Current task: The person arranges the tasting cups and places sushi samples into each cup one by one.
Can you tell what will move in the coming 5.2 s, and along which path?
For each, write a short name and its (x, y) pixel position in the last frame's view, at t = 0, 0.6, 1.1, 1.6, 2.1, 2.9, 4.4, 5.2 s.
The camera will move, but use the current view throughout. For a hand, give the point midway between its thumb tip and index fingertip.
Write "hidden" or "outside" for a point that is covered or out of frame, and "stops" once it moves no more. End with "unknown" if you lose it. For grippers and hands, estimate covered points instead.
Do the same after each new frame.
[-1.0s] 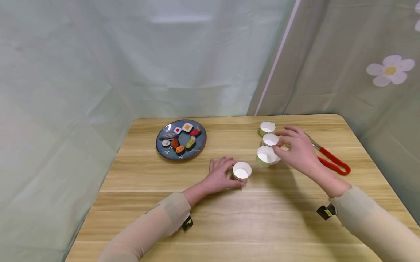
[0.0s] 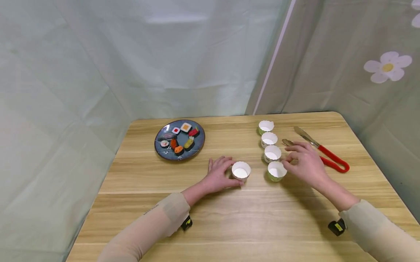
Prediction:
right hand: (279, 165) (279, 164) (278, 162) (274, 157) (258, 157) (237, 168) stops

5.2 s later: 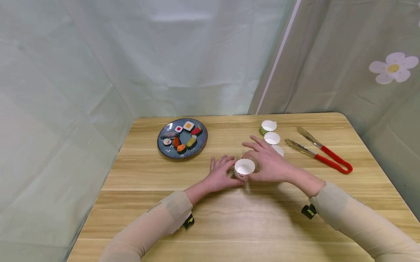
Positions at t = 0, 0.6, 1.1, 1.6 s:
white paper cup with red pattern: (245, 168) (250, 155) (254, 130) (253, 115)
right hand: (238, 169) (243, 155) (248, 130) (246, 115)

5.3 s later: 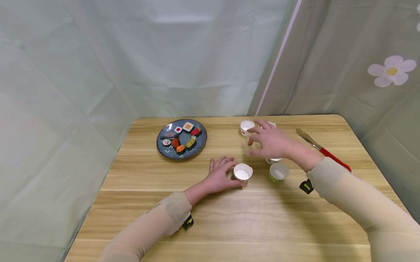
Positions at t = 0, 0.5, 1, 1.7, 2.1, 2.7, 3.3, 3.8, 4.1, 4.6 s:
pink paper cup: (243, 173) (243, 173) (242, 174) (242, 174) (241, 174) (242, 172) (243, 169) (245, 161) (250, 145) (253, 133)
right hand: (242, 150) (245, 168) (246, 171) (243, 166) (241, 165) (241, 161) (241, 158) (244, 151) (251, 136) (254, 124)

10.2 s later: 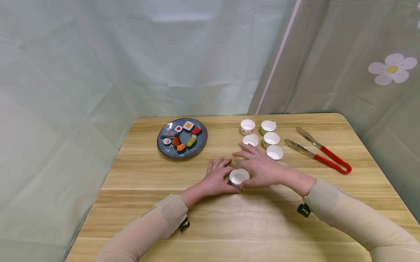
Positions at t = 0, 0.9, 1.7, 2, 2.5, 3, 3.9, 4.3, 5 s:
white patterned paper cup: (240, 178) (239, 178) (239, 179) (239, 177) (240, 177) (241, 177) (255, 154) (257, 154) (254, 158)

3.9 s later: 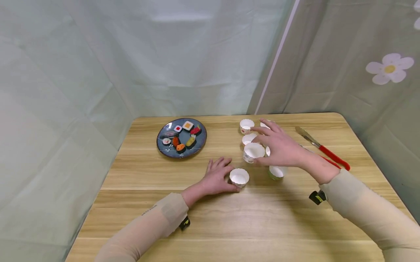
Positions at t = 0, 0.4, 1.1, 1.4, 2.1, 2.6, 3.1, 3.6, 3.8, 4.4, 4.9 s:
white patterned paper cup: (239, 178) (239, 178) (239, 178) (239, 178) (239, 178) (239, 178) (239, 178) (239, 178) (238, 179) (241, 178) (252, 177)
right hand: (246, 154) (250, 153) (245, 157) (244, 157) (245, 157) (247, 157) (262, 146) (272, 153) (275, 158) (281, 169) (287, 175)

